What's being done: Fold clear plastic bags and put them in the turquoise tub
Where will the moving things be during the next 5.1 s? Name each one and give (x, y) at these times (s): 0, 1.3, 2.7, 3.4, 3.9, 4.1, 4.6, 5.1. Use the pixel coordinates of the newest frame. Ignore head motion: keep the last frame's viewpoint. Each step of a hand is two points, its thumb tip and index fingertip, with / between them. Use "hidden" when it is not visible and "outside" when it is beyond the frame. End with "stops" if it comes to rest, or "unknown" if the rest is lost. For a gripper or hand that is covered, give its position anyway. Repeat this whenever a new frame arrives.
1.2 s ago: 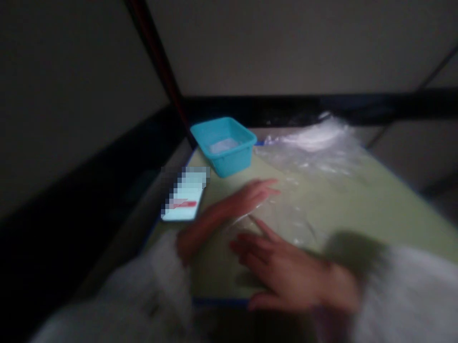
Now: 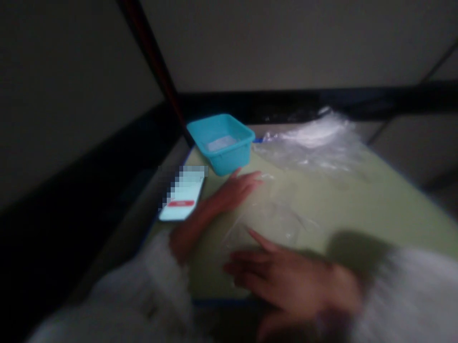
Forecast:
clear plastic bag: (265, 224) (262, 231) (264, 230) (273, 216) (281, 221) (283, 224) stops
left hand: (253, 185)/(263, 183) (249, 186)/(256, 180) (249, 187)/(256, 179) (294, 261)/(306, 255) (309, 300)/(315, 277) (315, 316)/(324, 279) (310, 334)/(333, 286) (244, 185)/(248, 179)
right hand: outside/(232, 285) (322, 249)/(298, 235) (311, 206)/(300, 188) (301, 196)/(295, 180) (299, 198)/(292, 182) (299, 199)/(291, 182) (300, 199)/(290, 183) (304, 217)/(286, 202)

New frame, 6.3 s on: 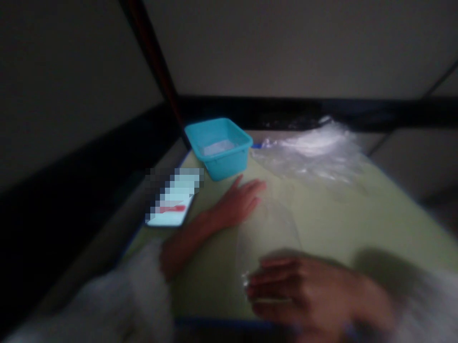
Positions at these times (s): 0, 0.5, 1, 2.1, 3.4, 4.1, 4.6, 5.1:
left hand: (258, 200)/(267, 189) (256, 197)/(262, 183) (264, 207)/(270, 190) outside/(326, 291) outside/(318, 295) (279, 258)/(287, 220) (253, 225)/(263, 205) (257, 231)/(263, 202)
right hand: outside/(255, 314) outside/(256, 320) outside/(256, 323) (296, 210)/(284, 187) (249, 214)/(237, 192) (296, 222)/(282, 195) (288, 305)/(260, 239) (287, 322)/(255, 256)

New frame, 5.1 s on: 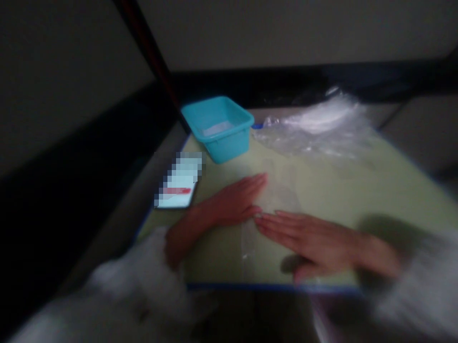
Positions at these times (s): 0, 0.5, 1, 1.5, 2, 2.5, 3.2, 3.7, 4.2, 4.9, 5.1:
clear plastic bag: (273, 213) (275, 216) (274, 217) (273, 217) (273, 215) (272, 215) (273, 212) (271, 208) (266, 204) (271, 202) (272, 199)
left hand: (261, 210)/(266, 183) (252, 177)/(273, 186) (255, 176)/(279, 186) (246, 165)/(275, 179) (253, 179)/(273, 195) (252, 188)/(271, 193) (255, 186)/(274, 204) (258, 191)/(274, 194) (240, 237)/(233, 239) (253, 215)/(253, 221) (254, 207)/(257, 211)
right hand: (292, 285)/(260, 231) (306, 191)/(291, 205) (304, 184)/(300, 208) (295, 240)/(298, 244) (307, 281)/(314, 285) (312, 263)/(309, 274) (299, 215)/(299, 209) (294, 217)/(296, 208) (295, 218)/(298, 208) (296, 216)/(297, 206) (298, 214)/(295, 199)

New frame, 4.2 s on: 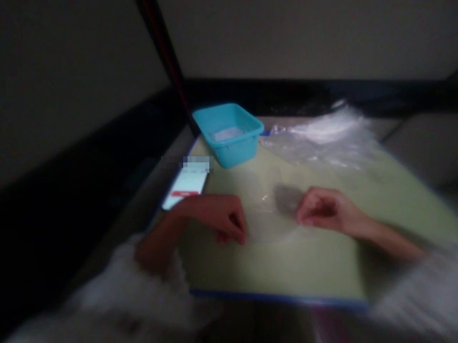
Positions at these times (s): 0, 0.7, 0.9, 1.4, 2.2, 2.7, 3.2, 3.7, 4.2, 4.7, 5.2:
clear plastic bag: (273, 212) (278, 209) (279, 206) (282, 201) (281, 190) (276, 185) (274, 186) (275, 187) (276, 189) (276, 194) (277, 200)
left hand: (246, 244)/(238, 245) (260, 221)/(259, 228) (261, 213)/(264, 218) (263, 189)/(265, 195) (262, 167)/(264, 173) (258, 167)/(260, 170) (257, 167)/(261, 170) (249, 168)/(250, 167) (256, 202)/(254, 187) (257, 212)/(255, 185) (265, 201)/(262, 183)
right hand: (303, 227)/(305, 217) (303, 225)/(304, 214) (305, 223)/(303, 208) (306, 210)/(300, 183) (301, 182)/(308, 162) (297, 189)/(307, 165) (299, 191)/(305, 165) (298, 199)/(301, 174) (298, 200)/(304, 178) (302, 203)/(305, 182) (299, 213)/(290, 193)

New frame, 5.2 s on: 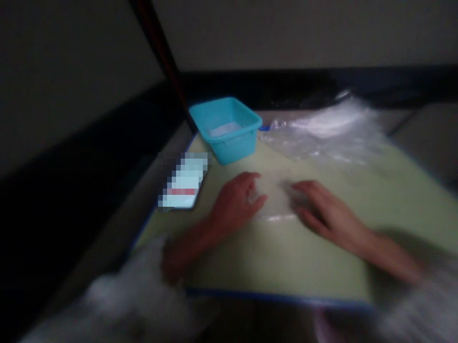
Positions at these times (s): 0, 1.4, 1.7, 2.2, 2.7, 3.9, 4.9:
clear plastic bag: (276, 197) (279, 191) (278, 191) (278, 192) (282, 202) (285, 210) (284, 210)
left hand: (264, 198)/(262, 180) (294, 252)/(305, 213) (296, 255)/(307, 216) (302, 257)/(312, 214) (307, 285)/(325, 239) (283, 221)/(280, 193) (265, 243)/(259, 229)
right hand: (300, 210)/(290, 190) (316, 199)/(298, 187) (315, 198)/(297, 184) (312, 197)/(297, 183) (311, 199)/(294, 183) (287, 233)/(282, 191) (313, 240)/(317, 248)

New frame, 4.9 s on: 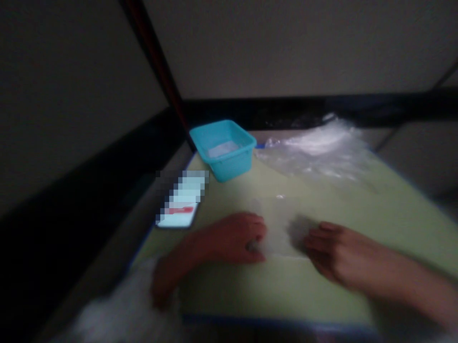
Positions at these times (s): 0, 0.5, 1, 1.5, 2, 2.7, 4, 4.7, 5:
clear plastic bag: (281, 227) (284, 222) (288, 218) (287, 221) (283, 220) (275, 216) (280, 217) (284, 221) (286, 225)
left hand: (263, 263)/(256, 247) (260, 268)/(260, 246) (257, 228)/(259, 230) (261, 212)/(253, 213) (265, 220)/(258, 203) (245, 195)/(236, 177) (300, 294)/(308, 262) (273, 228)/(273, 234) (266, 216)/(270, 217)
right hand: (311, 258)/(316, 266) (316, 243)/(314, 250) (326, 224)/(317, 226) (317, 209)/(322, 217) (303, 199)/(309, 204) (312, 238)/(314, 222) (306, 231)/(291, 191) (307, 239)/(290, 194) (312, 254)/(296, 200)

